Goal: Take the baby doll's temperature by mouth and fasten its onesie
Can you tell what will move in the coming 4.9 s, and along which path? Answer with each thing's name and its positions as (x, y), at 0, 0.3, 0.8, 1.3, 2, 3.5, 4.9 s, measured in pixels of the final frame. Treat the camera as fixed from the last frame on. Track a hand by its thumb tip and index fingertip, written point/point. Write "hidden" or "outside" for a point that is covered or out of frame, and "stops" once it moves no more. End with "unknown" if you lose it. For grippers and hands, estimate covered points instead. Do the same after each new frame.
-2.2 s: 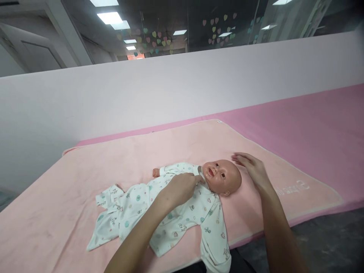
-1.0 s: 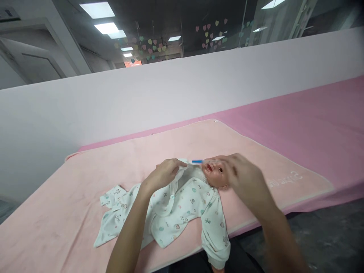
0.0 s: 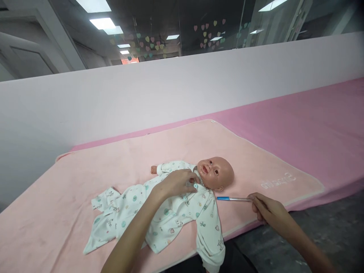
white patterned baby onesie: (163, 207) (163, 208) (164, 207) (161, 208) (163, 207) (170, 216) (167, 215)
left hand: (196, 190)/(199, 186) (195, 187)/(195, 188) (182, 168)/(182, 171) (194, 185)/(198, 187) (197, 184)/(198, 184) (197, 196)/(196, 192) (193, 191)/(195, 184)
right hand: (250, 196)/(250, 206) (235, 191)/(234, 192) (193, 188)/(190, 188) (197, 190)/(198, 190) (197, 189)/(195, 186) (202, 193)/(198, 190) (199, 192)/(195, 187)

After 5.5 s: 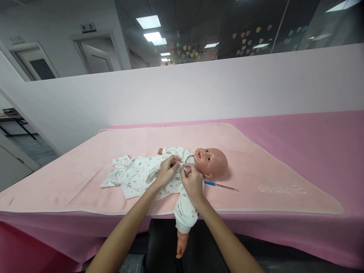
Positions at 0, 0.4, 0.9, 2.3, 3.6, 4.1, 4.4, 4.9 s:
left hand: (181, 163)/(181, 161) (182, 164)/(181, 162) (181, 164)/(180, 160) (170, 175)/(171, 169) (161, 179)/(161, 173) (157, 183)/(160, 174) stops
right hand: (184, 169)/(183, 168) (183, 167)/(184, 167) (184, 167)/(181, 165) (174, 171)/(170, 171) (177, 170)/(172, 169) (162, 178)/(162, 176) (163, 176)/(163, 174) (162, 174)/(165, 173)

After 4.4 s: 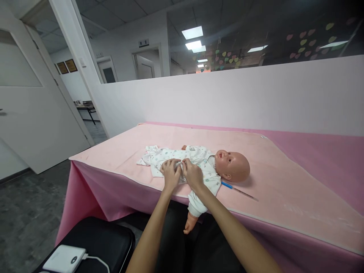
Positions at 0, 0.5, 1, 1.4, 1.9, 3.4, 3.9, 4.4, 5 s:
right hand: (183, 163)/(183, 163) (183, 162)/(185, 162) (183, 162)/(185, 163) (183, 162)/(185, 162) (183, 162)/(185, 162) (185, 162)/(186, 163) (185, 162)/(186, 163) (186, 162)/(185, 163) (221, 146)/(216, 146)

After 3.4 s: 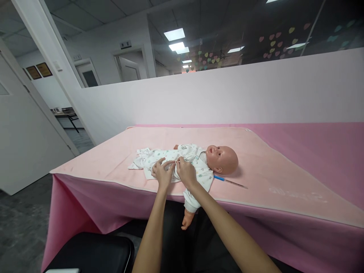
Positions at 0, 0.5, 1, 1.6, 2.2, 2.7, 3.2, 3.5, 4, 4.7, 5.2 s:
right hand: (178, 161)/(179, 162) (178, 162)/(179, 162) (178, 162)/(178, 162) (210, 142)/(206, 143) (216, 153)/(221, 153) (211, 147)/(211, 149) (220, 153)/(221, 153) (223, 154)/(224, 154) (218, 155)/(222, 159) (219, 145)/(223, 148) unknown

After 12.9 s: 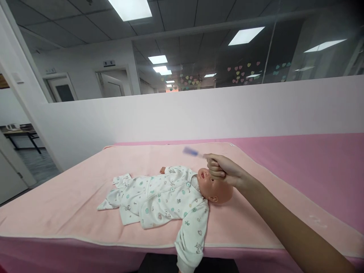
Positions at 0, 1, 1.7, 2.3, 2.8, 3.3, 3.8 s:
thin thermometer with blue end: (199, 155) (189, 167) (178, 177) (190, 168) (208, 168) (223, 214) (216, 215)
left hand: (217, 168)/(219, 175) (229, 181)/(226, 192) (225, 211)/(228, 220) (230, 217)/(223, 206) (219, 184)/(222, 193) outside/(225, 256) (189, 185)/(190, 183)
right hand: (204, 157)/(217, 164) (199, 158)/(212, 168) (188, 159)/(199, 172) (194, 157)/(207, 172) (197, 161)/(213, 179) (235, 199)/(244, 215) (218, 196)/(218, 195)

